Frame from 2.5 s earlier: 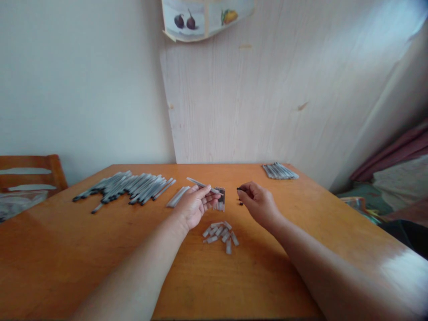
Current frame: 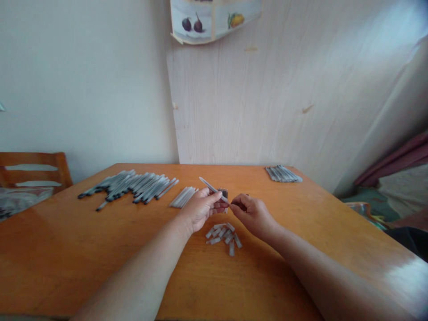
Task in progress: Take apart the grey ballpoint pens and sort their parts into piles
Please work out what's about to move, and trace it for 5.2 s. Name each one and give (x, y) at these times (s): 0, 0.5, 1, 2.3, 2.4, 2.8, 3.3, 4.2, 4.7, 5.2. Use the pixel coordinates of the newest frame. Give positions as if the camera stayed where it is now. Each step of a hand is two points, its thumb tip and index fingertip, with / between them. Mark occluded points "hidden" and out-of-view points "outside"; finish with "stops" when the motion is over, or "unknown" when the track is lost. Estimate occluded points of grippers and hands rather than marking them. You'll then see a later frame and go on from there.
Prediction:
grey translucent pen barrel: (213, 189) (186, 178) (174, 174) (178, 173) (179, 173) (180, 173) (189, 179) (187, 195) stops
black ink refill: (228, 203) (218, 195) (229, 197) (226, 201) stops
left hand: (223, 194)/(222, 195) (197, 179)/(194, 181) (186, 176)/(184, 179) (188, 176)/(186, 180) (188, 177)/(186, 180) (189, 178)/(187, 181) (190, 188)/(189, 186) (184, 201)/(185, 200) stops

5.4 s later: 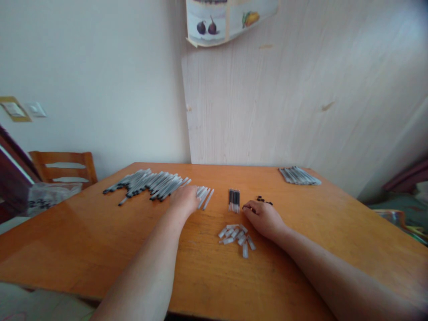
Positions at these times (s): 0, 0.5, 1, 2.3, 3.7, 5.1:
grey translucent pen barrel: hidden hidden hidden (168, 188) (237, 195) (233, 199)
left hand: (200, 199)/(196, 198) (184, 187)/(182, 189) (173, 190)/(174, 191) (176, 193)/(174, 194) (231, 198)/(230, 195) (241, 204)/(242, 203)
right hand: (247, 209)/(245, 212) (247, 209)/(244, 212) (247, 210)/(244, 213) (247, 209)/(245, 213) (258, 190)/(256, 194) (254, 200)/(250, 205)

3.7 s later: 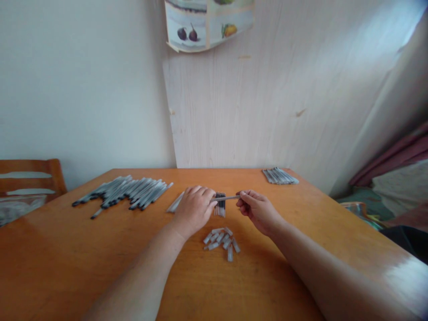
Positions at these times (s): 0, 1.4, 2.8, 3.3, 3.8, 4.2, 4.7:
grey translucent pen barrel: (221, 199) (217, 203) (207, 196) (205, 194) (205, 195) (202, 189) (205, 193)
translucent pen cap: (240, 196) (235, 204) (250, 191) (236, 228) (236, 235) stops
left hand: (216, 203)/(215, 200) (225, 208)/(227, 207) (210, 195)/(208, 208) (209, 193)/(208, 204) (208, 193)/(209, 203) (205, 190)/(207, 196) (206, 191)/(208, 188)
right hand: (241, 193)/(239, 197) (236, 204)/(233, 209) (250, 193)/(246, 196) (238, 226)/(238, 227) (241, 233)/(240, 235) (240, 227)/(240, 229) (226, 215)/(227, 221)

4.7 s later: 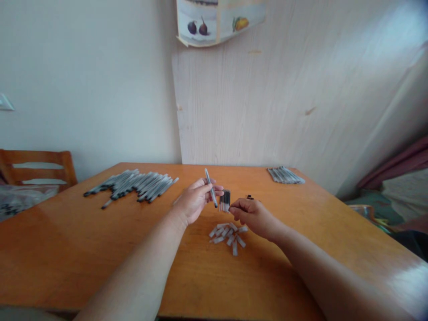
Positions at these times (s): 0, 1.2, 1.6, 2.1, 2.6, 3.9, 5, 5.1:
small black pen tip: (217, 207) (231, 203) stops
left hand: (213, 186)/(214, 184) (223, 189)/(222, 188) (224, 188)/(221, 190) (223, 187)/(220, 189) (225, 189)/(222, 191) (227, 191)/(223, 192) stops

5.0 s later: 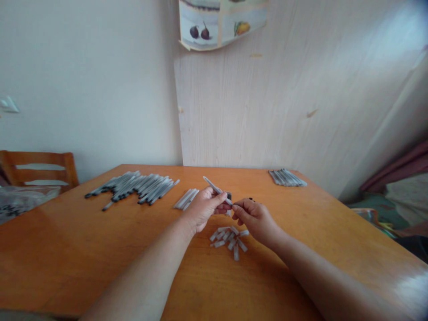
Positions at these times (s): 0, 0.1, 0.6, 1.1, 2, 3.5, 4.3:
grey translucent pen barrel: (218, 191) (218, 191) (216, 191) (212, 189) (208, 188) (213, 190) (197, 182)
small black pen tip: (233, 205) (233, 205) (234, 206) (236, 205) (262, 206) hidden hidden
black ink refill: hidden hidden hidden hidden hidden (229, 204) (223, 198)
left hand: (228, 195)/(225, 197) (228, 195)/(225, 197) (227, 193)/(224, 196) (220, 190)/(219, 193) (218, 189)/(216, 192) (223, 193)/(221, 196) (207, 183)/(205, 186)
right hand: (235, 208)/(234, 213) (235, 208)/(234, 213) (235, 210)/(237, 211) (238, 208)/(238, 208) (264, 208)/(264, 209) (240, 208)/(238, 211) (241, 209)/(241, 214)

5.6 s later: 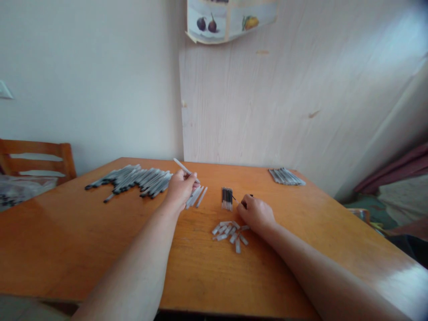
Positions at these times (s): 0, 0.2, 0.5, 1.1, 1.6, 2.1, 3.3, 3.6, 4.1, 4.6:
grey translucent pen barrel: (186, 170) (187, 170) (188, 171) (189, 171) (189, 171) (190, 172) (193, 173) (193, 173) (188, 171) (186, 180)
black ink refill: (233, 197) (233, 198) (233, 201) (243, 199) (242, 199) (238, 201) (233, 201) stops
right hand: (242, 205)/(244, 208) (240, 206)/(242, 210) (236, 206)/(239, 211) (249, 199)/(245, 198) (248, 200)/(245, 199) (245, 202)/(240, 199) (242, 207)/(236, 199) (242, 207)/(236, 199) (244, 205)/(240, 200) (245, 206)/(241, 205)

